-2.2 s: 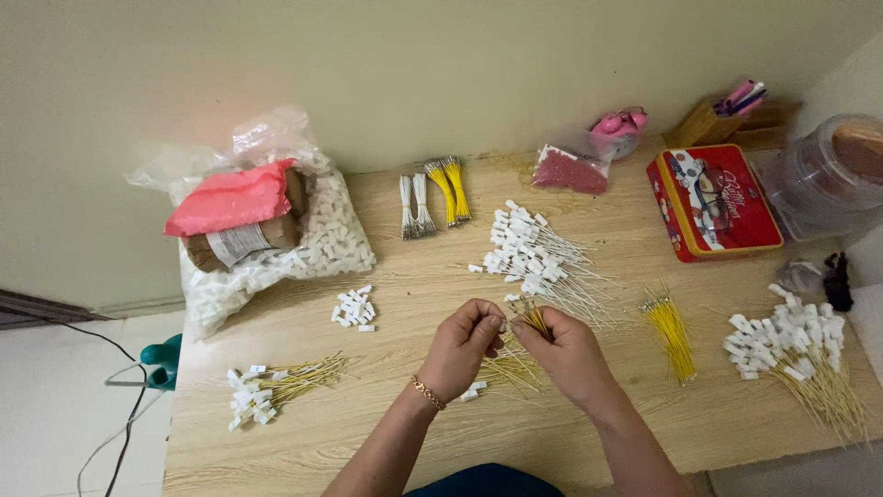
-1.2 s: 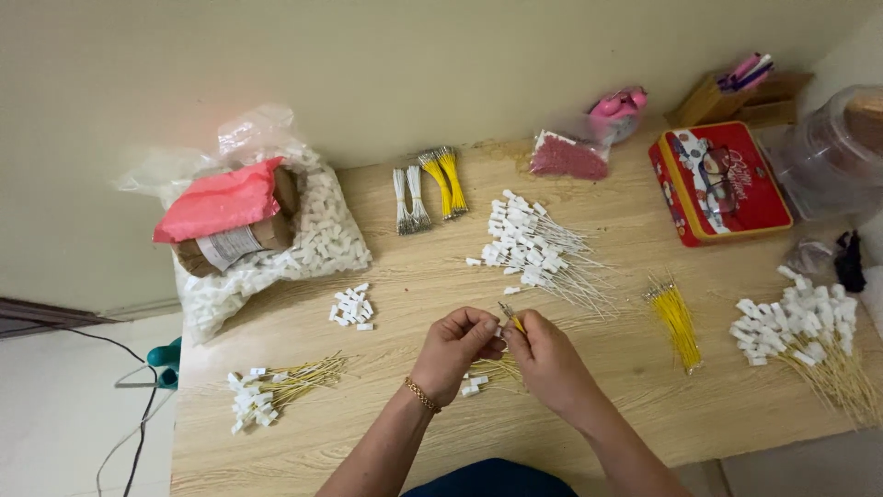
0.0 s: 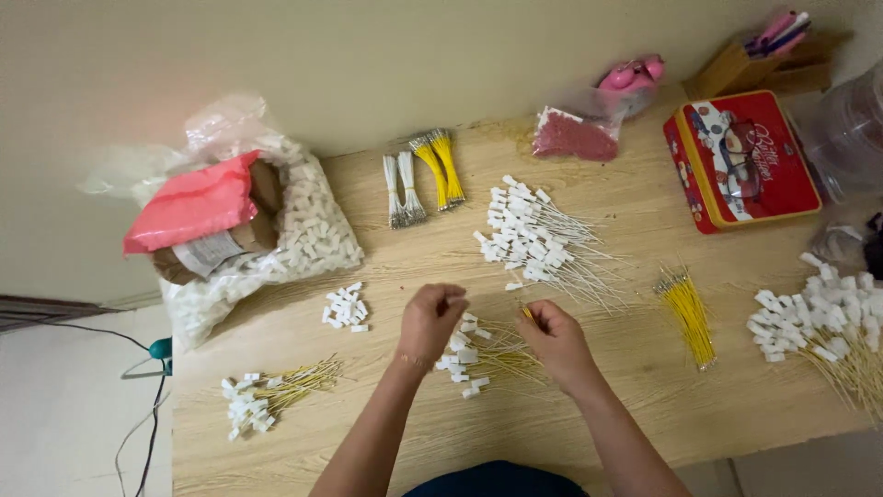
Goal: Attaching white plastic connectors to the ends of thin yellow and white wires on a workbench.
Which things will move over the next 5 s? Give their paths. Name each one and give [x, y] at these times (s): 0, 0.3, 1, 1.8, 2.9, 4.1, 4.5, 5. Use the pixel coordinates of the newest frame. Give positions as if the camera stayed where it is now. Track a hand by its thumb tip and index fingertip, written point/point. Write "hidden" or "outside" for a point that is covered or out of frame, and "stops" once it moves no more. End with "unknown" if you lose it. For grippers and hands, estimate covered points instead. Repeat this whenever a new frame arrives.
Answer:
small bunch of yellow wires: [528, 315] [513, 336] [519, 353] [512, 344] [501, 334] [528, 312] [506, 341] [525, 347]
left hand: [466, 307]/[463, 296] [482, 338]/[483, 324] [465, 346]/[474, 332] [472, 342]/[480, 344] [478, 333]/[479, 341] [472, 295]/[475, 287] [477, 340]/[484, 341] [481, 350]/[489, 337]
right hand: [516, 321]/[520, 323] [496, 350]/[495, 343] [501, 366]/[505, 359] [506, 362]/[508, 359] [496, 348]/[497, 352] [525, 317]/[515, 323] [502, 350]/[496, 346] [503, 359]/[500, 351]

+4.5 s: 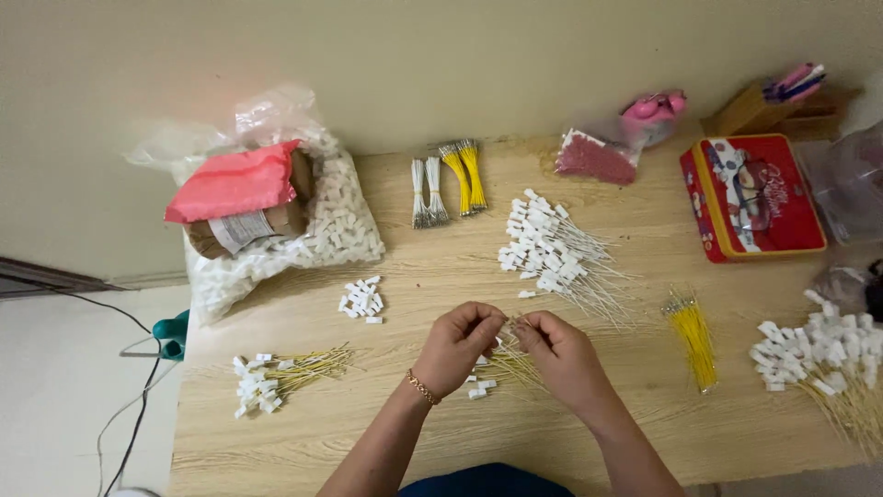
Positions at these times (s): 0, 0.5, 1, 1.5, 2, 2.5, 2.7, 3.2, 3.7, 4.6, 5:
small bunch of yellow wires: [524, 326] [543, 332] [544, 329] [543, 330] [536, 323] [527, 338] [525, 335] [520, 328] [522, 321] [529, 327] [510, 331]
white connector with wire: [498, 338] [501, 331] [503, 329] [498, 328] [497, 328] [501, 333] [499, 334] [495, 330] [496, 318] [504, 330] [490, 334]
left hand: [498, 323]/[503, 325] [501, 333]/[508, 322] [490, 325]/[500, 315] [485, 327]/[492, 313] [486, 329]/[493, 316] [490, 332]/[495, 322] [487, 335]/[490, 323] [486, 331]/[485, 319] [487, 316]/[488, 307] [492, 330]/[493, 318] [480, 334]/[482, 324]
right hand: [521, 334]/[514, 331] [521, 341]/[517, 335] [529, 335]/[523, 332] [527, 336]/[521, 335] [527, 336]/[521, 338] [519, 345]/[527, 355] [516, 342]/[522, 351] [508, 336]/[512, 349] [510, 324]/[514, 333] [522, 340]/[519, 342] [506, 341]/[503, 343]

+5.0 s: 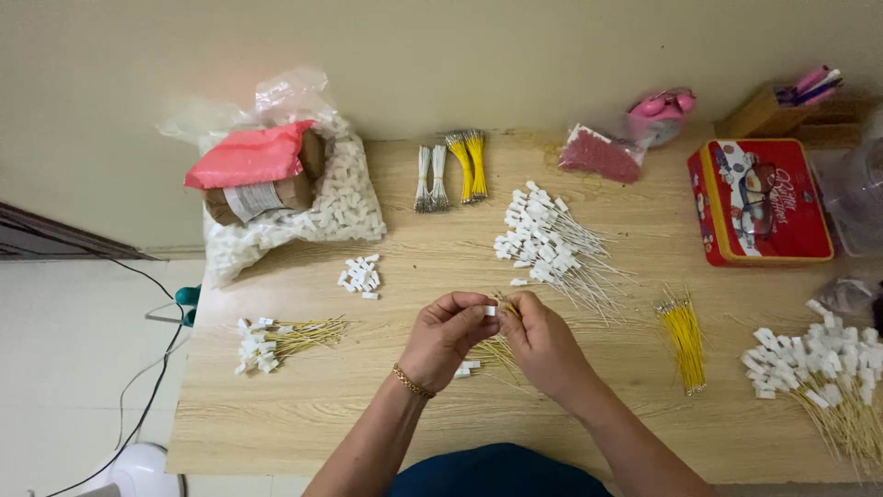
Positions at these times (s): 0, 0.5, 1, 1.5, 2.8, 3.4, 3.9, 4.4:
small bunch of yellow wires: [509, 306] [523, 309] [530, 307] [533, 316] [583, 293] [545, 320] [476, 323] [513, 338]
white connector with wire: [490, 311] [498, 312] [507, 314] [501, 317] [460, 316] hidden hidden hidden
left hand: [480, 310]/[483, 301] [487, 310]/[489, 298] [499, 313]/[501, 304] [489, 314]/[491, 302] [461, 338]/[465, 330] [469, 282]/[469, 277] [459, 320]/[454, 311] [477, 389]/[478, 324]
right hand: [504, 316]/[502, 318] [506, 321]/[510, 317] [519, 310]/[522, 317] [519, 320]/[520, 326] [579, 294]/[570, 301] [540, 333]/[537, 315] [496, 339]/[488, 332] [515, 346]/[523, 346]

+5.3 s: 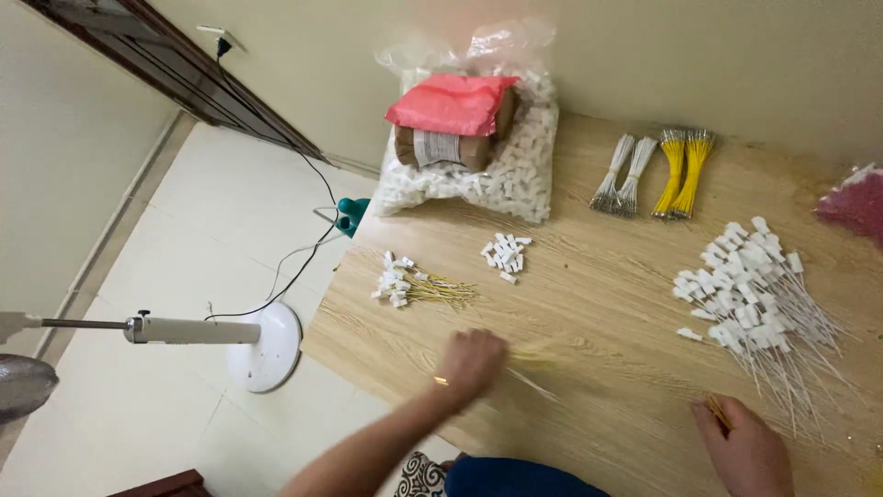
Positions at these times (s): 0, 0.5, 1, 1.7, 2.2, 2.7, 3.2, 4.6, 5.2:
small bunch of yellow wires: [717, 411] [725, 423] [731, 437] [724, 433] [720, 428] [737, 415] [822, 450] [762, 427] [738, 421]
bunch of yellow and white wires with connectors: [508, 362] [417, 320] stops
white connector with wire: [688, 334] [688, 334] [688, 334] [688, 334] [688, 334] [688, 334] [708, 332] [696, 385] [689, 394]
left hand: [490, 353]/[482, 364] [413, 318]/[412, 306] [381, 267]/[376, 252] [385, 232]/[382, 227] [324, 231]/[320, 226] [406, 269]/[399, 258] [702, 337]/[706, 325] [684, 388]/[693, 375] [683, 398]/[693, 392]
right hand: [700, 412]/[710, 411] [706, 425]/[715, 431] [713, 438]/[724, 448] [705, 436]/[715, 436] [702, 432]/[713, 431] [717, 416]/[719, 417] [784, 444]/[779, 434] [736, 424]/[742, 415] [720, 427]/[722, 425]

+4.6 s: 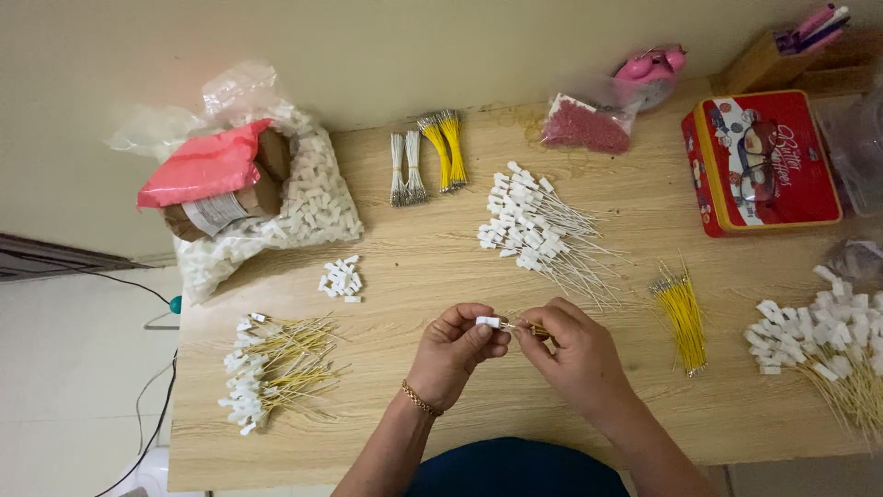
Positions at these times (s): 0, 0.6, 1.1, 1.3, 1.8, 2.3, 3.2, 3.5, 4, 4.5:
small bunch of yellow wires: [537, 330] [527, 333] [517, 335] [508, 339] [569, 291] [573, 293] [543, 307] stops
white connector with wire: [488, 322] [491, 331] [490, 332] [485, 338] [510, 347] stops
left hand: [486, 328]/[489, 313] [491, 336]/[497, 327] [491, 339]/[496, 328] [487, 343]/[492, 335] [500, 264]/[504, 254] [514, 248]/[514, 240] [520, 305]/[522, 305] [520, 308]/[521, 306] [512, 304]/[513, 308] [518, 313]/[519, 318]
right hand: [521, 338]/[522, 328] [519, 345]/[518, 343] [511, 343]/[515, 340] [502, 348]/[510, 349] [561, 297]/[558, 296] [563, 298]/[560, 298] [537, 320]/[535, 315] [534, 327]/[533, 321] [532, 315]/[531, 317] [535, 316]/[531, 318]

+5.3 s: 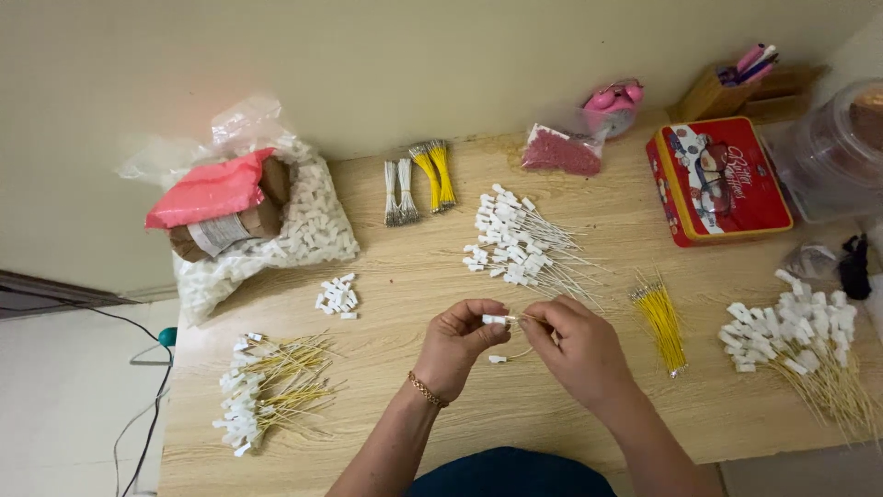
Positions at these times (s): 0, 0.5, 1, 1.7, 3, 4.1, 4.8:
small bunch of yellow wires: [531, 319] [536, 322] [529, 326] [512, 331] [541, 303] [529, 313] [528, 320]
white connector with wire: [494, 319] [493, 320] [492, 322] [491, 335] [484, 351] stops
left hand: [502, 328]/[497, 309] [498, 328]/[495, 307] [496, 330]/[495, 313] [498, 341]/[496, 329] [476, 265]/[482, 252] [487, 310]/[491, 299] [491, 316]/[495, 308]
right hand: [527, 323]/[525, 323] [526, 330]/[528, 332] [516, 331]/[517, 331] [505, 343]/[514, 351] [540, 311]/[539, 303] [523, 320]/[520, 316] [518, 325]/[516, 325]

